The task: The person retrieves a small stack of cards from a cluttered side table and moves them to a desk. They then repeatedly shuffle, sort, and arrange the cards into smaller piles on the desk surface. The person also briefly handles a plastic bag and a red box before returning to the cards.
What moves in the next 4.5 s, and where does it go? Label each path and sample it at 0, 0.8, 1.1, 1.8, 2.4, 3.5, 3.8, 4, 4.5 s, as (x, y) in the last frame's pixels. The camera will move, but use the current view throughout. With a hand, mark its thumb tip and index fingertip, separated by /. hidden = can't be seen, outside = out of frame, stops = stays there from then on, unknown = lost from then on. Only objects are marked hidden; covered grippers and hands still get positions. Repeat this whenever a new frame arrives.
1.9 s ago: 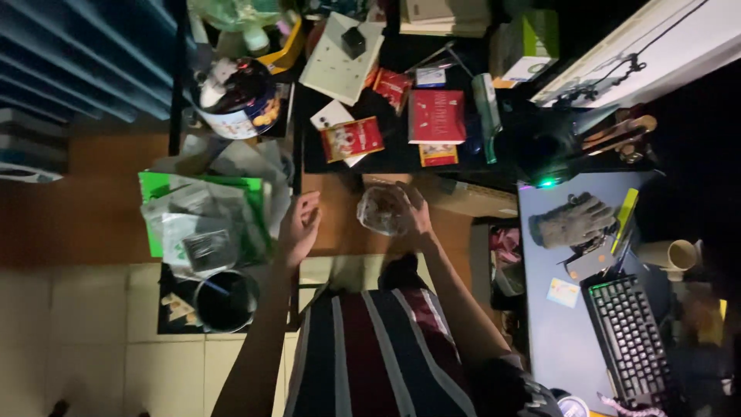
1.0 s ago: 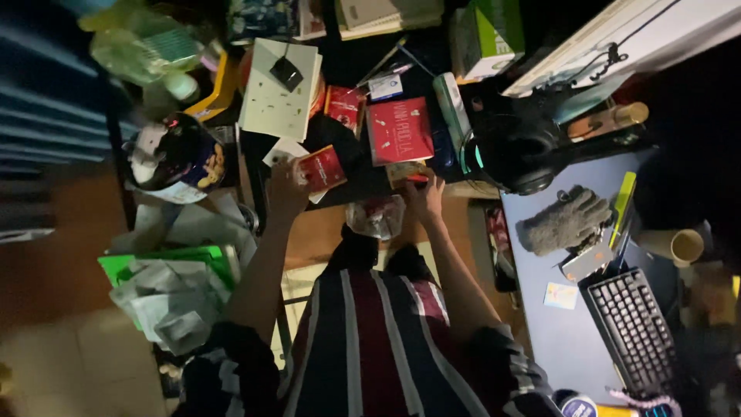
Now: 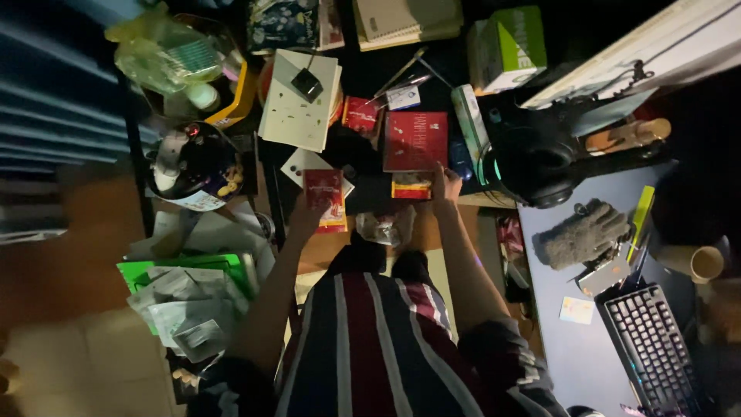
red and yellow sachet: (325, 199) (259, 228) (267, 229) (332, 189) (409, 171) (450, 205) (462, 203) (477, 211) hidden
red and yellow sachet: (411, 185) (411, 185) (411, 185) (416, 165) (438, 162) hidden hidden hidden hidden
red and yellow sachet: (361, 116) (361, 116) (361, 116) (361, 116) (361, 116) (424, 108) (438, 137) (458, 182) (561, 302)
red book: (416, 141) (338, 180) (336, 182) (331, 177) stops
left hand: (335, 199)/(321, 192) (263, 234)/(255, 231) (262, 231)/(261, 233) (338, 200)/(322, 189) (404, 178)/(386, 163) (406, 123)/(409, 110) (438, 139)/(431, 122) (458, 189)/(447, 164) (532, 300)/(536, 267)
right hand: (438, 163)/(438, 172) (368, 195)/(377, 198) (363, 196)/(373, 193) (425, 184)/(434, 184) (418, 184)/(420, 169) (456, 212)/(455, 213) (468, 210)/(470, 210) (474, 217)/(480, 211) (575, 309)/(570, 303)

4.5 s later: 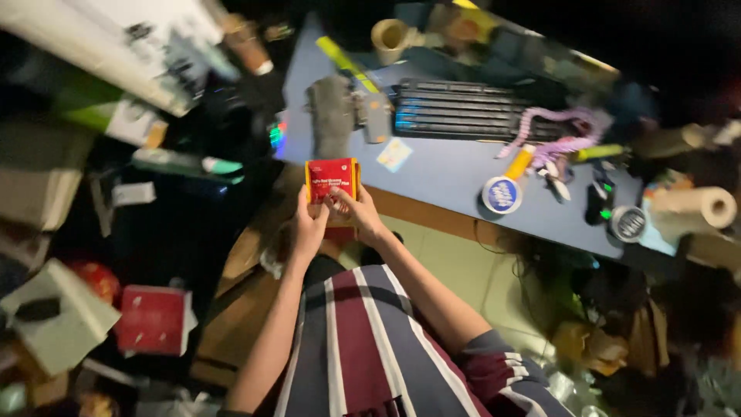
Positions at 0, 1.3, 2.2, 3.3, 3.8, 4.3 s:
red and yellow sachet: (333, 188) (461, 175) stops
clear plastic ruler: hidden hidden hidden (98, 167) (104, 200) (92, 186)
left hand: (328, 207)/(307, 186) (438, 177)/(431, 163) (220, 253)/(208, 249) (113, 217)/(76, 216) (120, 229)/(114, 228) (139, 253)/(124, 241)
right hand: (327, 188)/(332, 183) (472, 176)/(481, 168) (266, 208)/(273, 194) (174, 213)/(175, 195) (142, 231)/(152, 220) (106, 227)/(110, 226)

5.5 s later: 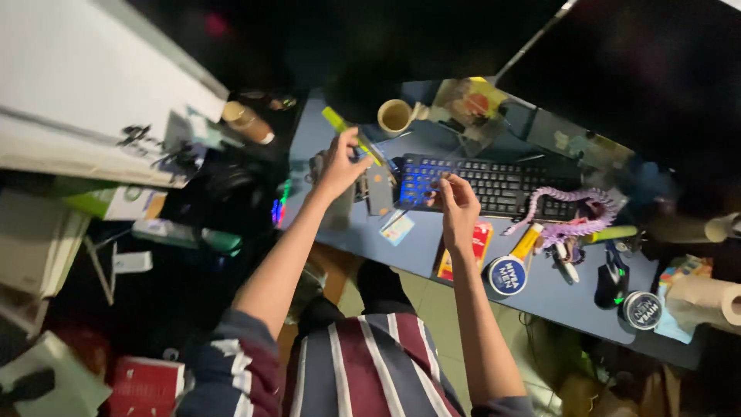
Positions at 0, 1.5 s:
clear plastic ruler: (431, 185) (385, 107)
brown paper cup: (396, 117) (350, 194)
left hand: (370, 160)/(353, 133) (362, 210)/(341, 174)
right hand: (442, 181)/(442, 175) (374, 162)/(371, 147)

